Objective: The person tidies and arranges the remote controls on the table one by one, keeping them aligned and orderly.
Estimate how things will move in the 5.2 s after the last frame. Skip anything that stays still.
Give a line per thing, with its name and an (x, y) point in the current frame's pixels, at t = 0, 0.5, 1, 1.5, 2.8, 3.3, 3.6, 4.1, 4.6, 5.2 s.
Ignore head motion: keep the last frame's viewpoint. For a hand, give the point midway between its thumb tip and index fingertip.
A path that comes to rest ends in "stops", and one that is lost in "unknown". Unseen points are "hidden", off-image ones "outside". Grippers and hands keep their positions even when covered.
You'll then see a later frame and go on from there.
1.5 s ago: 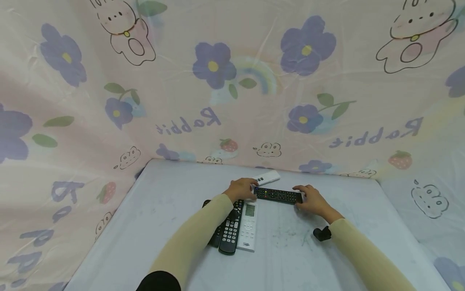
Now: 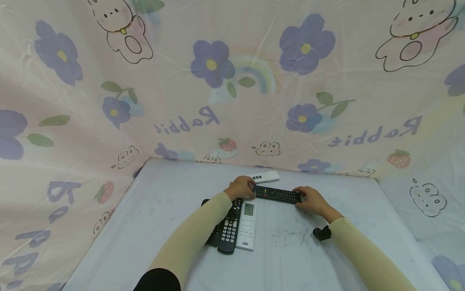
slim black remote control: (278, 195) (277, 196) (277, 208) (271, 218) (263, 225) stops
left hand: (258, 193) (258, 187) (259, 192) (261, 196) (263, 201) (263, 200) (258, 186) (251, 179) stops
right hand: (297, 199) (298, 206) (293, 224) (280, 237) (267, 243) (268, 242) (273, 231) (279, 185) (278, 174) (276, 176)

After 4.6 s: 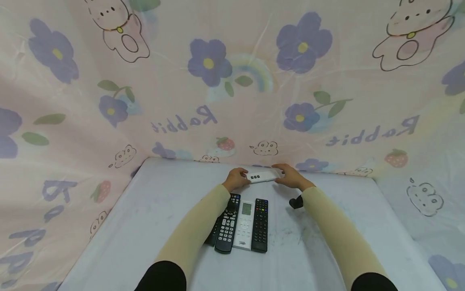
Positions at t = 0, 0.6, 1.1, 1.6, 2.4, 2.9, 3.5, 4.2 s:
small white remote control: (261, 176) (261, 176) (261, 175) (263, 180) (271, 189) (278, 205) (279, 216) (277, 222)
left hand: (252, 179) (252, 179) (250, 176) (251, 177) (259, 180) (270, 189) (275, 200) (275, 207)
right hand: (276, 174) (274, 175) (275, 177) (279, 183) (284, 197) (286, 216) (287, 231) (283, 237)

